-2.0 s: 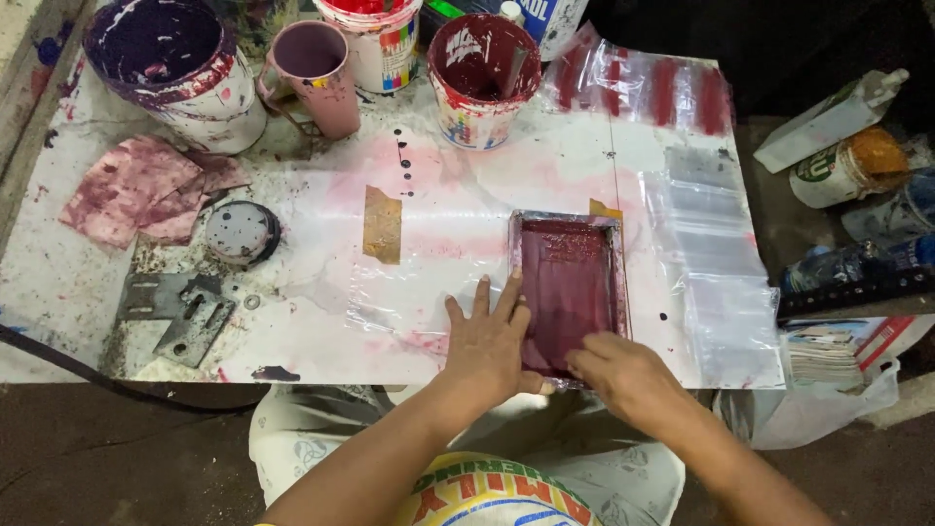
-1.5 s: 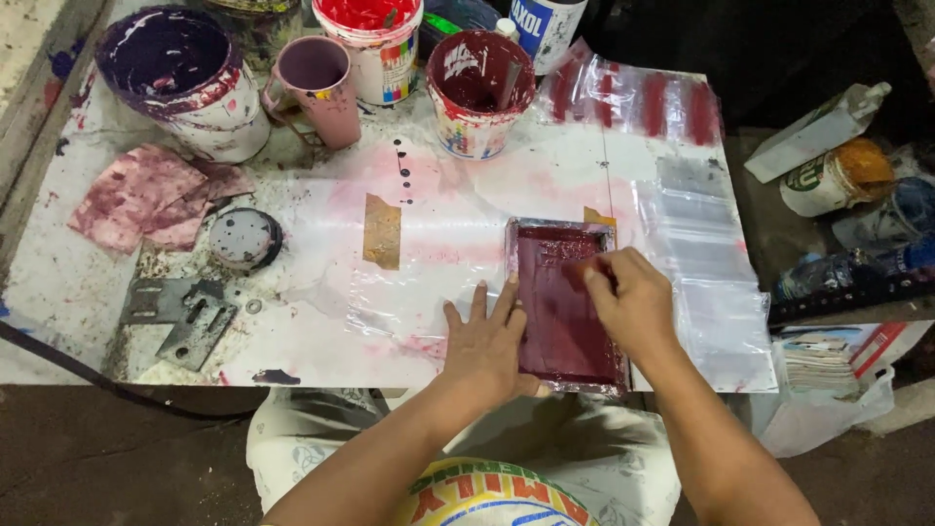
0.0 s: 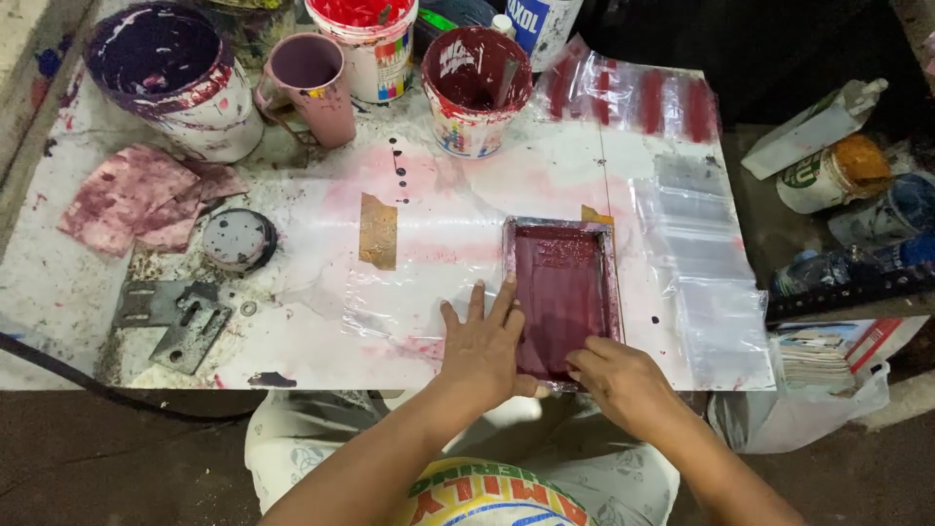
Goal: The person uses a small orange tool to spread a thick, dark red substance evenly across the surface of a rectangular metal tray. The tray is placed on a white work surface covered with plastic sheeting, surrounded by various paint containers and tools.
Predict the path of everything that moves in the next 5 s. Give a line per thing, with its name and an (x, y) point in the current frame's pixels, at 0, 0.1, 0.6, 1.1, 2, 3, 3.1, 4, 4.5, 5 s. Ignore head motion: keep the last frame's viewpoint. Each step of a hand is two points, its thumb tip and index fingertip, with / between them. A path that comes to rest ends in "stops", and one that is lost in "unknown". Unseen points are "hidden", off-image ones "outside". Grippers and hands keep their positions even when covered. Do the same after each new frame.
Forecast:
small orange squeegee: (574, 374) (580, 364) (568, 257) (579, 368) (561, 257) (576, 279) (567, 262) (567, 377) (568, 381) (569, 263)
right hand: (576, 371)/(570, 363) (579, 363)/(574, 352) (574, 259)/(574, 255) (582, 371)/(579, 371) (569, 259)/(566, 252) (583, 285)/(580, 277) (577, 266)/(574, 258) (580, 381)/(564, 367) (577, 385)/(567, 371) (573, 267)/(573, 257)

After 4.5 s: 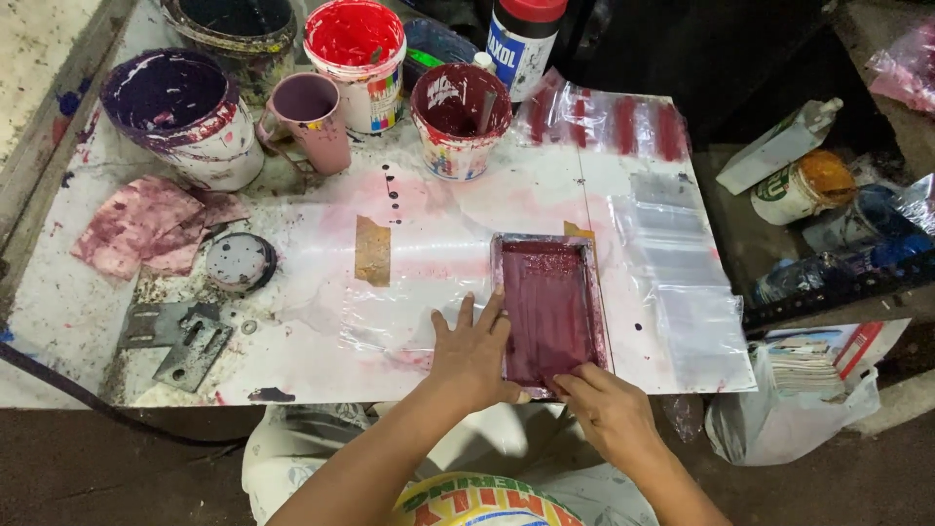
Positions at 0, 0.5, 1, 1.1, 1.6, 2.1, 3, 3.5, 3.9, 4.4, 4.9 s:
small orange squeegee: (558, 387) (555, 274) (547, 293) (554, 340) (560, 360) (542, 254) (566, 247) (560, 260) (575, 282) (555, 271) (559, 375)
right hand: (567, 391)/(557, 377) (559, 278)/(558, 269) (554, 299)/(551, 293) (563, 347)/(559, 342) (566, 346)/(558, 342) (551, 253)/(546, 247) (571, 248)/(572, 244) (567, 265)/(568, 261) (584, 286)/(581, 277) (562, 271)/(563, 266) (568, 380)/(559, 375)

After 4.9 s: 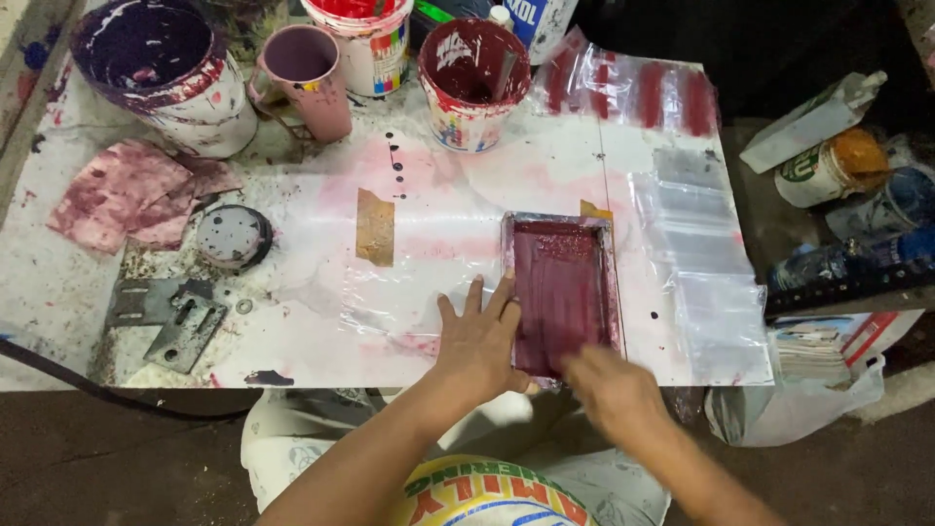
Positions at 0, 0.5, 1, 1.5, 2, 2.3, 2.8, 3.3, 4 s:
small orange squeegee: (567, 368) (562, 381) (564, 256) (541, 256) (573, 360) (574, 265) (570, 359) (565, 381) (567, 381)
left hand: (537, 390)/(514, 310) (535, 396)/(512, 310) (531, 394)/(514, 313) (528, 392)/(515, 312) (531, 390)/(517, 314) (528, 390)/(516, 313) (537, 393)/(513, 314) (537, 397)/(512, 308) (557, 372)/(513, 311)
right hand: (577, 373)/(567, 368) (572, 389)/(562, 375) (566, 261)/(567, 255) (543, 255)/(543, 253) (571, 348)/(568, 344) (577, 266)/(578, 258) (581, 353)/(569, 364) (573, 388)/(567, 374) (566, 399)/(570, 368)

